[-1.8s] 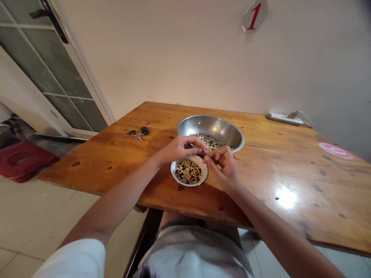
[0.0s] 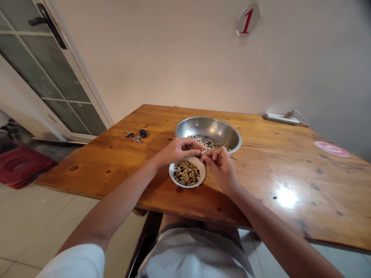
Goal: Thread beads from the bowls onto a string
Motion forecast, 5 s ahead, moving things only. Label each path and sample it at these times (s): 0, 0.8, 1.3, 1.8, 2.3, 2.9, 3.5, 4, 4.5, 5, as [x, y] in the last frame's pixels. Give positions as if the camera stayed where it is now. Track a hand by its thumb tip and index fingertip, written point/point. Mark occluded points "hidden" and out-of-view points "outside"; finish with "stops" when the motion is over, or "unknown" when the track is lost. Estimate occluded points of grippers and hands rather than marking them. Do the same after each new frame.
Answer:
thin purple string: [201, 154] [194, 149] [197, 148] [196, 146] [195, 147] [192, 140] [193, 143] stops
left hand: [202, 154]/[204, 151] [194, 146]/[194, 148] [197, 147]/[199, 145] [197, 146]/[196, 149] [196, 147]/[196, 149] [192, 141]/[195, 142] [194, 146]/[193, 150] stops
right hand: [204, 157]/[214, 160] [198, 160]/[200, 157] [197, 161]/[196, 162] [205, 141]/[203, 139] [194, 150]/[191, 151] [199, 141]/[198, 142] [198, 141]/[197, 138] stops

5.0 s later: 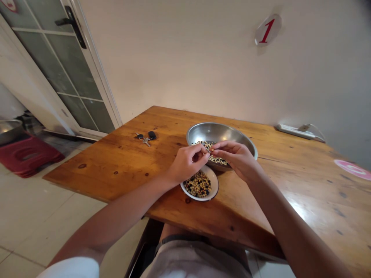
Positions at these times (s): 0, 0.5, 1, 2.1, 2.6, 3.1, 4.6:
thin purple string: [209, 153] [210, 153] [210, 152] [205, 158] hidden hidden [205, 162]
left hand: [209, 155]/[206, 160] [211, 155]/[208, 160] [211, 154]/[209, 161] [204, 160]/[202, 164] [194, 176]/[195, 178] [195, 176]/[194, 176] [204, 167]/[203, 167]
right hand: [213, 153]/[212, 149] [214, 151]/[212, 149] [214, 153]/[212, 153] [214, 152]/[210, 147] [213, 152]/[210, 148] [213, 152]/[210, 149] [208, 159]/[204, 159]

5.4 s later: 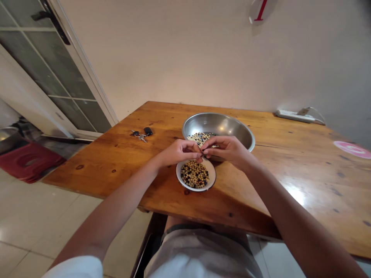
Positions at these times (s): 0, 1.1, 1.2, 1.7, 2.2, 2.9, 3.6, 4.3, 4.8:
right hand: [204, 151]/[202, 149] [203, 150]/[202, 149] [203, 150]/[202, 149] [204, 150]/[202, 149] [204, 150]/[203, 149] [205, 151]/[203, 150] [205, 155]/[204, 154] [205, 153]/[204, 153] [207, 153]/[206, 143]

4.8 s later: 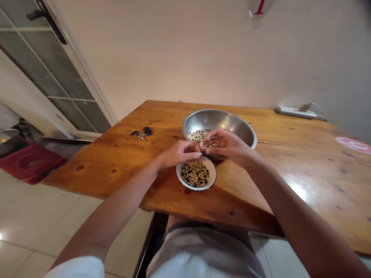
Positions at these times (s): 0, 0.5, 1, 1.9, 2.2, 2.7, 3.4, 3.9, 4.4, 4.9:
right hand: [207, 151]/[206, 141] [207, 151]/[206, 141] [206, 152]/[205, 144] [205, 153]/[200, 145] [205, 151]/[200, 141] [206, 145]/[202, 139] [205, 150]/[206, 150] [207, 142]/[205, 142] [221, 128]/[218, 127] [237, 207]/[234, 178]

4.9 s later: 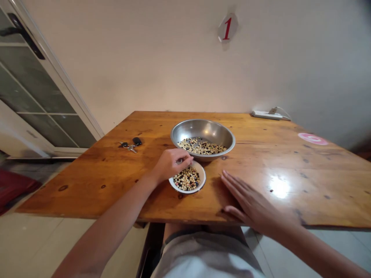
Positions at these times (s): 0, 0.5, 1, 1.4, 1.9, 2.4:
thin purple string: [192, 159] [183, 147] [180, 145] [180, 146] [159, 137] [187, 160]
left hand: [193, 159]/[190, 166] [183, 147]/[184, 152] [182, 147]/[181, 145] [183, 148]/[180, 146] [161, 135]/[158, 141] [187, 163]/[188, 157]
right hand: [227, 205]/[221, 178] [245, 228]/[238, 211] [264, 239]/[248, 229] [264, 233]/[252, 229] [260, 224]/[252, 220] [197, 166]/[195, 170]

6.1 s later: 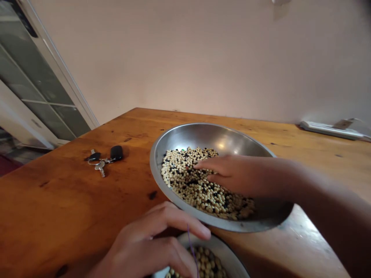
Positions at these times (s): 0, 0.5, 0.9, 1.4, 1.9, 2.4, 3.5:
thin purple string: [192, 249] [191, 246] [191, 245] [190, 243] [191, 241] [192, 243] [142, 167]
right hand: [209, 175]/[194, 178] [204, 172]/[189, 173] [210, 177]/[209, 190] [211, 166]/[194, 160] [212, 181]/[199, 181] [204, 177]/[191, 173] [214, 161]/[207, 166]

